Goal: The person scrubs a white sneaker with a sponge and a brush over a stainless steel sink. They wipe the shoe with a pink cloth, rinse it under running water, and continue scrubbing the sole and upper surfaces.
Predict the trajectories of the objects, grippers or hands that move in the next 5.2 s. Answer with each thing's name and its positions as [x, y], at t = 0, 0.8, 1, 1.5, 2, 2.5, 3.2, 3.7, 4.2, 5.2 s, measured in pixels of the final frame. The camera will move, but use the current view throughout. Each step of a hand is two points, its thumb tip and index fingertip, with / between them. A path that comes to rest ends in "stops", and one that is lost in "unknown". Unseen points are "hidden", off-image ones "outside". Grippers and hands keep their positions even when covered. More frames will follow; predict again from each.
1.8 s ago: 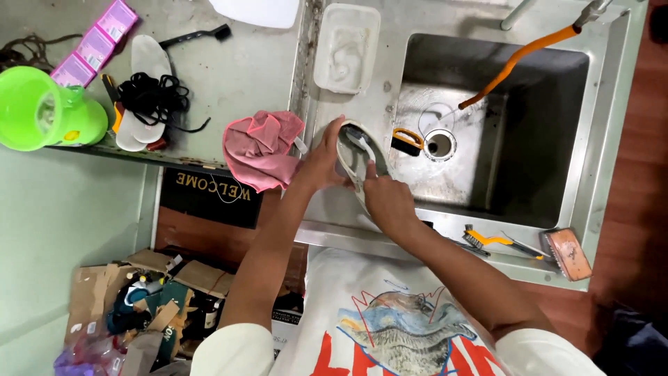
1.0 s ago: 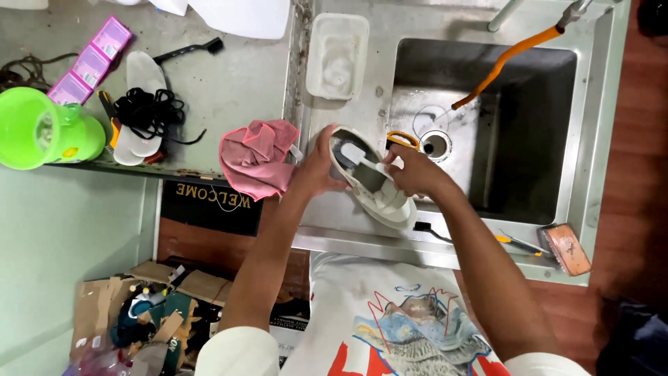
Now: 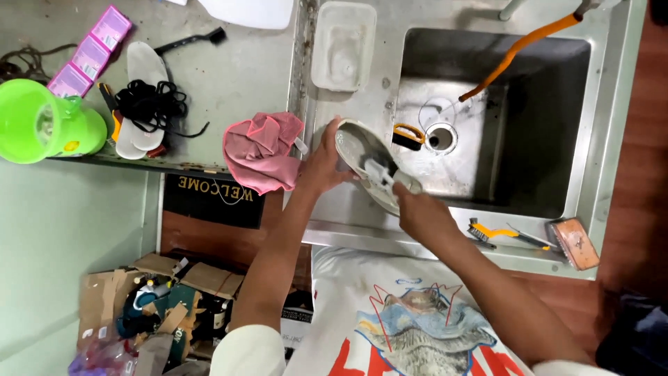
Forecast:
white sneaker: [375, 168] [373, 170] [371, 171] [377, 173] [373, 170] [374, 169] [379, 170] [382, 173] [384, 174] [364, 137]
white long-handled brush with grey bristles: [394, 186] [395, 185] [377, 169] [377, 168] [368, 159] [371, 160] [402, 187] [421, 195] [492, 209] [385, 197]
left hand: [359, 177]/[338, 114] [354, 175]/[339, 116] [354, 175]/[339, 115] [358, 177]/[343, 118] [358, 175]/[341, 118] [356, 174]/[342, 118] [355, 174]/[340, 120] [330, 163]/[340, 127] [365, 152]/[366, 144] [352, 177]/[351, 136]
right hand: [404, 205]/[396, 194] [406, 195]/[402, 192] [387, 178]/[383, 173] [384, 176]/[383, 170] [378, 169]/[374, 165] [382, 169]/[379, 166] [417, 192]/[411, 191] [440, 207]/[433, 197] [498, 242]/[500, 240] [401, 211]/[392, 200]

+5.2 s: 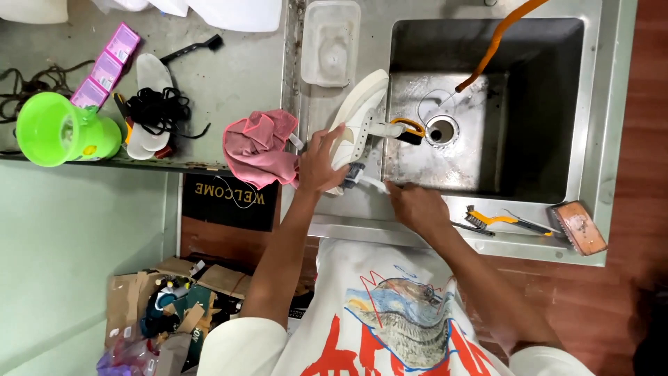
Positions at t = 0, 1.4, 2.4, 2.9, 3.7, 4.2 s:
white long-handled brush with grey bristles: [379, 185] [380, 188] [365, 158] [354, 167] [355, 188] [370, 176]
right hand: [395, 198]/[386, 187] [388, 215]/[387, 201] [374, 184]/[365, 163] [350, 190]/[353, 173] [357, 216]/[358, 198] [370, 203]/[372, 184]

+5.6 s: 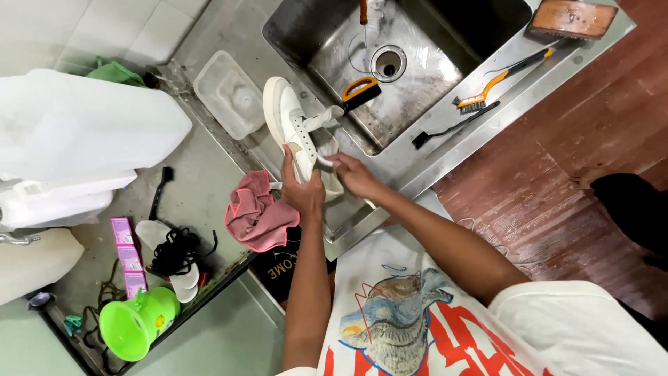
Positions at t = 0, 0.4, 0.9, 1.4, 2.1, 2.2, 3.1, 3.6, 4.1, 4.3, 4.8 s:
white sneaker: [297, 136] [293, 136] [301, 135] [311, 132] [305, 135] [307, 135] [304, 136] stops
white long-handled brush with grey bristles: [336, 167] [319, 155] [334, 163] [347, 154] [358, 160] [361, 160] [342, 165] [331, 159] [330, 159] [342, 194] [345, 186]
left hand: [315, 172]/[288, 148] [312, 173]/[284, 147] [322, 168]/[290, 145] [327, 166]/[301, 142] [320, 168]/[294, 142] [321, 169]/[294, 143] [319, 172]/[292, 143] [316, 173]/[290, 145] [313, 173]/[287, 146] stops
right hand: [335, 165]/[320, 160] [334, 168]/[321, 158] [353, 181]/[339, 167] [364, 163]/[352, 156] [376, 168]/[366, 163] [377, 167]/[367, 161] [351, 169]/[339, 163] [338, 158]/[323, 150] [329, 158]/[316, 148] [349, 197]/[330, 191] [344, 184]/[331, 180]

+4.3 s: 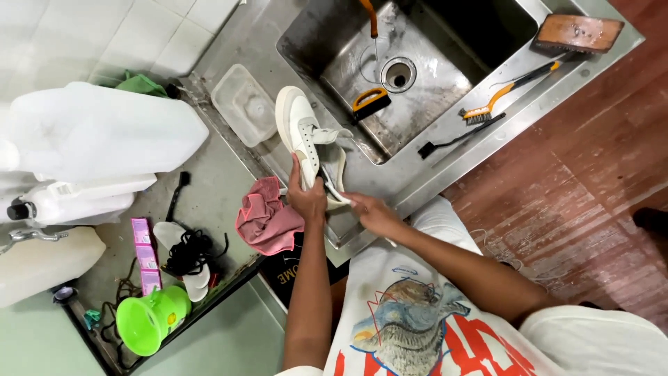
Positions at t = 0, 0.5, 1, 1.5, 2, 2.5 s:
white sneaker: [307, 144] [309, 145] [307, 146] [308, 146] [316, 151] [352, 138]
white long-handled brush with grey bristles: [348, 202] [351, 194] [341, 176] [346, 174] [399, 186] [492, 95]
left hand: [318, 180]/[295, 155] [316, 180]/[294, 153] [318, 182]/[296, 156] [318, 181]/[296, 155] [313, 181]/[296, 156] [353, 176]/[344, 161]
right hand: [354, 204]/[336, 198] [351, 192]/[338, 188] [339, 171]/[327, 163] [337, 162]/[330, 164] [414, 185]/[393, 182] [517, 105]/[491, 108]

